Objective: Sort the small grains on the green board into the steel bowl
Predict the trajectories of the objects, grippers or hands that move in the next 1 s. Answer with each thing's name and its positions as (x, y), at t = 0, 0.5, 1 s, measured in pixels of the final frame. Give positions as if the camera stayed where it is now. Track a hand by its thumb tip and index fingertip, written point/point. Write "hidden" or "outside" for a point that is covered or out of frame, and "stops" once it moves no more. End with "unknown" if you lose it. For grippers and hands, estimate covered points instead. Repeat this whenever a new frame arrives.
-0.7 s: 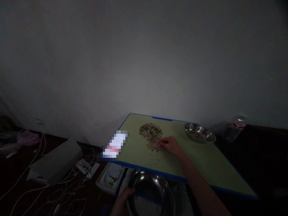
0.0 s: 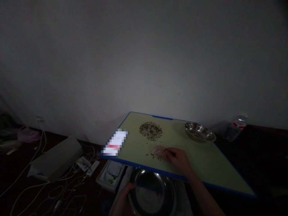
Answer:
small translucent pink scraper: (159, 152) (157, 158) (171, 163)
small batch of grains: (156, 157) (154, 163) (152, 164)
right hand: (166, 151)/(162, 154) (163, 157)/(162, 164) (176, 161)/(176, 167)

